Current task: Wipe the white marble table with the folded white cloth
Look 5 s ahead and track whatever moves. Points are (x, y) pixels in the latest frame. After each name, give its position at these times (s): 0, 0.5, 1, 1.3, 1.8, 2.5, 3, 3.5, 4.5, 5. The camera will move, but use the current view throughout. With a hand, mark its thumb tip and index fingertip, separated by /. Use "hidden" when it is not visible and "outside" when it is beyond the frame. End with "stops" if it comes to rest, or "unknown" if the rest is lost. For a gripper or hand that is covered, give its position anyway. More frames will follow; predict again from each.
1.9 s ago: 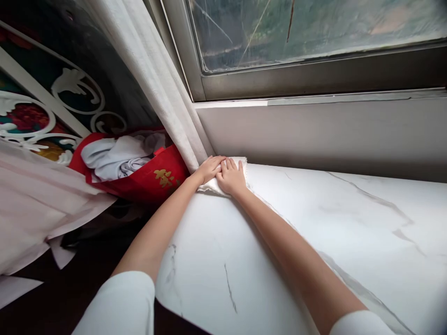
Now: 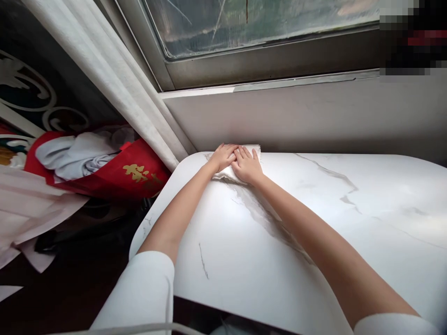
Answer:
folded white cloth: (235, 165) (242, 196) (279, 308) (283, 229) (285, 168) (319, 247) (360, 274) (335, 168) outside outside
left hand: (236, 154)/(240, 147) (241, 182)/(246, 170) (272, 280)/(284, 244) (284, 215)/(282, 190) (285, 156)/(284, 146) (318, 228)/(314, 203) (363, 258)/(358, 223) (334, 159)/(333, 148) outside outside
right hand: (233, 161)/(234, 150) (242, 193)/(241, 175) (281, 314)/(267, 265) (285, 225)/(282, 199) (287, 162)/(286, 150) (323, 242)/(317, 208) (362, 263)/(356, 224) (341, 163)/(333, 150) outside outside

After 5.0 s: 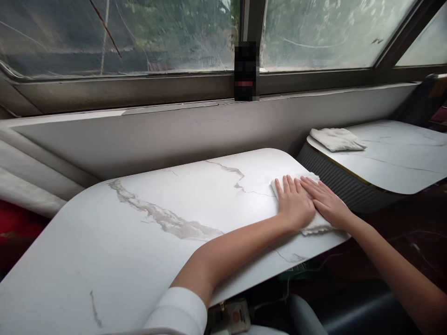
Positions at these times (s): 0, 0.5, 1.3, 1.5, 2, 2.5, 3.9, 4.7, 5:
folded white cloth: (306, 205) (275, 163) (297, 182) (312, 208) (290, 216) (246, 167) (228, 237) (209, 173) (210, 200)
left hand: (308, 195)/(297, 179) (274, 156)/(267, 149) (299, 174)/(288, 163) (318, 198)/(304, 181) (293, 206)/(283, 188) (243, 159)/(241, 152) (226, 224)/(226, 204) (203, 165)/(204, 157) (205, 190)/(207, 177)
right hand: (310, 196)/(297, 179) (277, 157)/(269, 150) (302, 176)/(291, 166) (319, 203)/(309, 185) (296, 210)/(285, 189) (248, 162)/(243, 154) (229, 231)/(220, 205) (209, 168)/(207, 157) (210, 194)/(209, 178)

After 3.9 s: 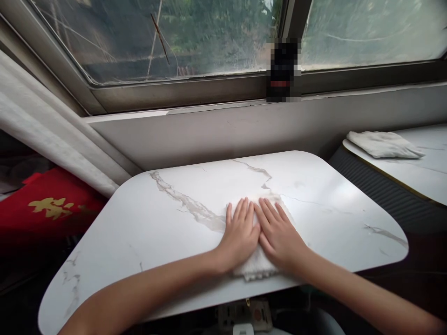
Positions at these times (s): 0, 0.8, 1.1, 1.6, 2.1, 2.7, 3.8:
folded white cloth: (258, 235) (235, 171) (237, 197) (221, 285) (206, 193) (201, 175) (153, 233)
left hand: (256, 222)/(255, 203) (231, 163)/(232, 155) (234, 187)/(235, 175) (215, 261)/(224, 233) (200, 183)/(202, 172) (196, 166)/(199, 159) (149, 218)/(155, 202)
right hand: (259, 230)/(251, 203) (237, 166)/(234, 155) (239, 191)/(237, 176) (226, 299)/(221, 243) (204, 185)/(204, 172) (199, 168)/(200, 158) (149, 219)/(155, 200)

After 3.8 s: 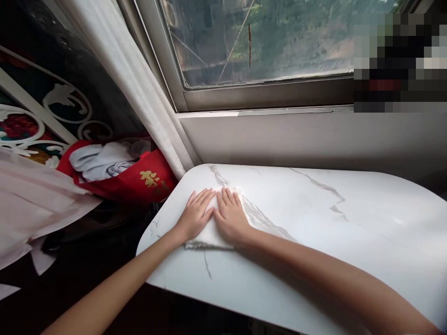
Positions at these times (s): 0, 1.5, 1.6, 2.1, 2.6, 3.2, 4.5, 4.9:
folded white cloth: (213, 221) (171, 262) (172, 258) (216, 176) (221, 200) (248, 264) (297, 272) (304, 266)
left hand: (211, 207)/(216, 193) (169, 239)/(183, 220) (173, 234)/(185, 216) (214, 168)/(219, 162) (220, 188)/(224, 178) (247, 248)/(253, 221) (294, 254)/(295, 228) (299, 246)/(297, 220)
right hand: (214, 207)/(217, 191) (158, 271)/(172, 228) (163, 256)/(176, 221) (216, 171)/(219, 161) (222, 193)/(224, 179) (253, 259)/(246, 225) (299, 266)/(291, 232) (307, 252)/(296, 222)

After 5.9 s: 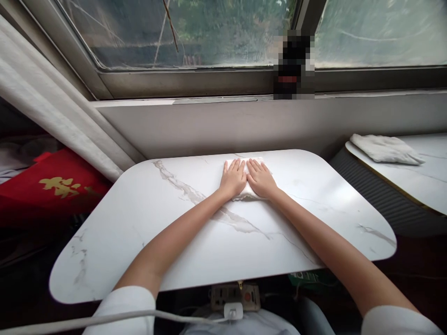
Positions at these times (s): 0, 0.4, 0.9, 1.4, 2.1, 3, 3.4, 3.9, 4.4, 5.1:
folded white cloth: (247, 181) (276, 240) (275, 191) (277, 164) (325, 228) (308, 167) (307, 163) (350, 222) (306, 213) (269, 161)
left hand: (244, 171)/(244, 162) (278, 233)/(273, 207) (275, 184)/(272, 171) (276, 157)/(271, 149) (336, 223)/(321, 200) (308, 158)/(304, 151) (310, 156)/(303, 148) (356, 213)/(346, 194) (309, 203)/(304, 188) (269, 152)/(267, 146)
right hand: (248, 174)/(247, 162) (278, 233)/(271, 206) (279, 184)/(272, 171) (280, 157)/(274, 149) (332, 219)/(321, 197) (312, 159)/(304, 151) (312, 157)/(305, 149) (357, 216)/(350, 193) (311, 207)/(304, 186) (272, 154)/(268, 147)

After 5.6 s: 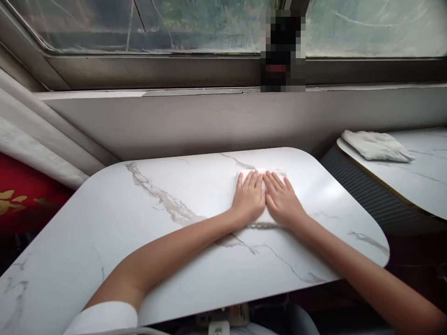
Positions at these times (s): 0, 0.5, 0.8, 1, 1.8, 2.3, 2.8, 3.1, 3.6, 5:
folded white cloth: (263, 200) (244, 265) (231, 206) (229, 174) (204, 199) (172, 290) (177, 186) (173, 169) (149, 205) (121, 178)
left hand: (264, 188)/(263, 174) (241, 252)/(247, 225) (228, 191)/(227, 178) (226, 163)/(225, 154) (198, 190)/(201, 174) (165, 266)/(163, 231) (170, 173)/(174, 162) (167, 158)/(171, 150) (142, 191)/(151, 175) (117, 167)/(127, 158)
right hand: (267, 192)/(261, 174) (244, 259)/(239, 221) (232, 190)/(226, 178) (230, 162)/(224, 155) (205, 192)/(202, 175) (173, 304)/(174, 238) (173, 176)/(177, 162) (168, 160)/(173, 150) (141, 193)/(149, 176) (109, 170)/(122, 157)

